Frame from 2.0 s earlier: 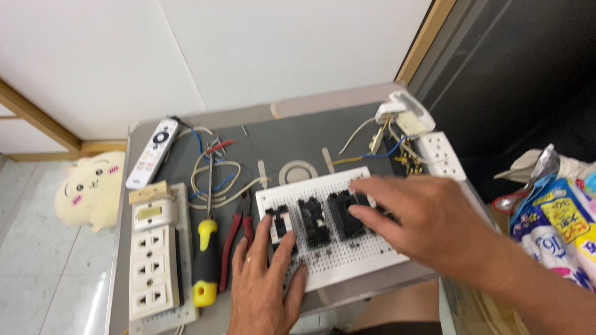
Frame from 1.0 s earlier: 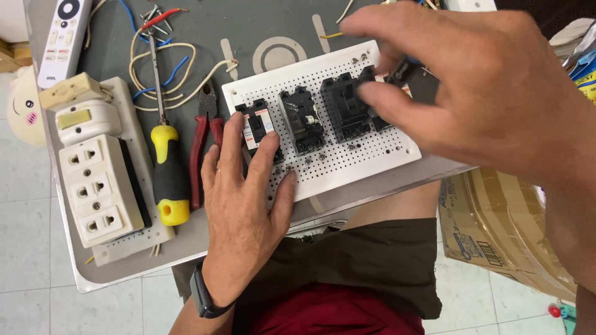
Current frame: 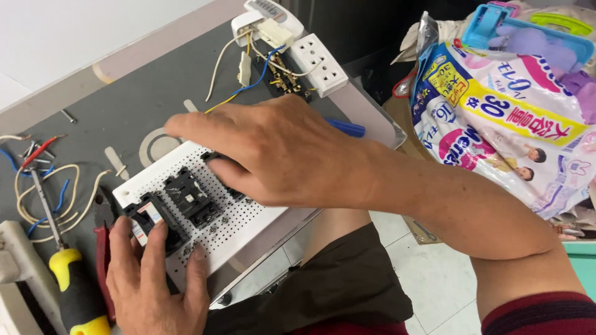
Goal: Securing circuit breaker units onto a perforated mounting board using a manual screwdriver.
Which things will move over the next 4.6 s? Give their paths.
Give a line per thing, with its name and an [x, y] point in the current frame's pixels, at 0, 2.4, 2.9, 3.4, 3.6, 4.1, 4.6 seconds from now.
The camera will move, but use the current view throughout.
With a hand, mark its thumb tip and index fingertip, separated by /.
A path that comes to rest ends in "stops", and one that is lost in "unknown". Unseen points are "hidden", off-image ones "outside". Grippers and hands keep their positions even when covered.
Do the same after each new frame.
black precision screwdriver with blue cap: hidden hidden hidden hidden [246, 131] [240, 143] hidden
left hand: [199, 246]/[162, 226] [188, 252]/[147, 240] [186, 257]/[149, 240] [185, 256]/[150, 240] [192, 253]/[158, 232] [194, 256]/[162, 236] [203, 269]/[179, 250]

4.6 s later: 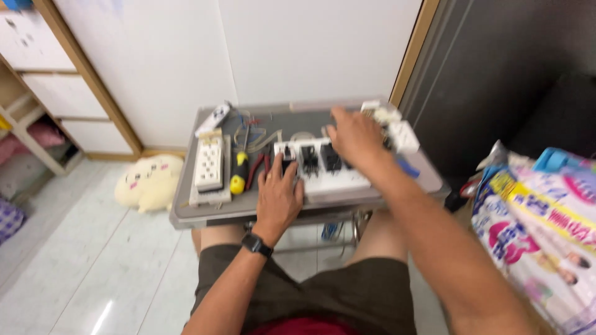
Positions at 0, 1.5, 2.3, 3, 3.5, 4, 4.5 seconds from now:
left hand: [300, 180]/[297, 165] [299, 181]/[296, 166] [309, 165]/[301, 147] [306, 168]/[301, 150] [306, 168]/[299, 152] [306, 175]/[299, 154] [305, 178]/[299, 156]
right hand: [331, 129]/[334, 121] [346, 124]/[349, 125] [338, 135]/[324, 128] unknown

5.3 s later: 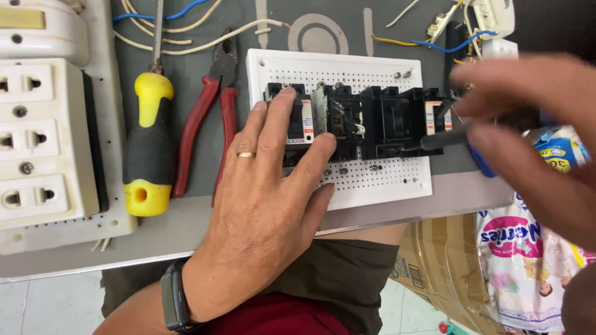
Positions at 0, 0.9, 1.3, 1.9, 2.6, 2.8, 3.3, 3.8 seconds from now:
black precision screwdriver with blue cap: [484, 128] [487, 145] [492, 150] [491, 132] [502, 142] [489, 138] [489, 148] [496, 147]
left hand: [323, 181]/[328, 141] [325, 185]/[329, 144] [324, 186]/[329, 146] [325, 187]/[331, 147] [340, 185]/[337, 145] stops
right hand: [486, 133]/[461, 71] [488, 154]/[460, 111] [496, 159]/[467, 122] [486, 93]/[511, 60] [484, 118]/[507, 76] [494, 123]/[514, 87] [495, 137]/[508, 103] [482, 144]/[487, 105]

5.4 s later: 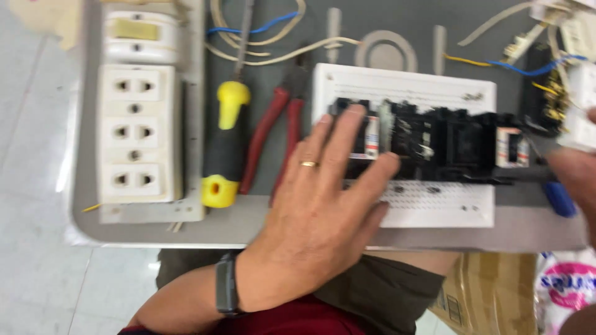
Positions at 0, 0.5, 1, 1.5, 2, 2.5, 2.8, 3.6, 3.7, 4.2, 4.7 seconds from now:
black precision screwdriver with blue cap: hidden hidden [543, 179] [574, 173] [559, 184] [556, 195] [561, 184] [565, 186] [565, 185] [583, 180] [566, 192]

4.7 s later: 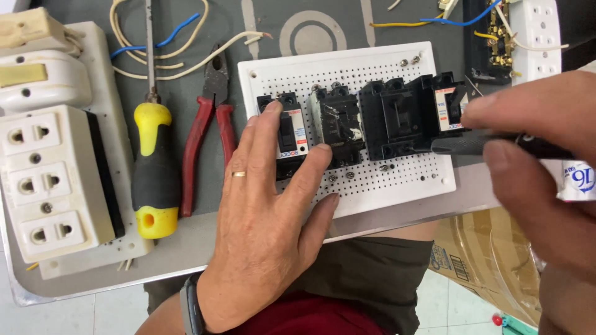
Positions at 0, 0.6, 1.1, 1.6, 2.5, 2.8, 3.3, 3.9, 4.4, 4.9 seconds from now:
black precision screwdriver with blue cap: [503, 145] [511, 132] [514, 138] [508, 153] [516, 134] [508, 134] [512, 134] [519, 119] [517, 115] [516, 140]
right hand: [490, 129]/[496, 74] [484, 129]/[501, 74] [500, 142]/[486, 94] [505, 151]/[486, 108] [498, 133]/[503, 86] [483, 142]/[498, 74] [499, 141]/[485, 99] [481, 107]/[498, 75] [476, 109]/[494, 61] [483, 138]/[485, 96]

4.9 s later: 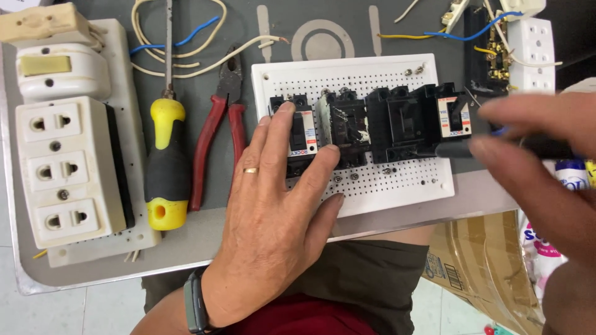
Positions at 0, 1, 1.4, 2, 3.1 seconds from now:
black precision screwdriver with blue cap: [512, 148] [512, 152] [512, 146] [527, 139] [516, 147]
right hand: [482, 145]/[485, 106] [502, 155]/[474, 121] [504, 145]/[479, 112] [493, 123]/[511, 93] [502, 147]/[489, 111]

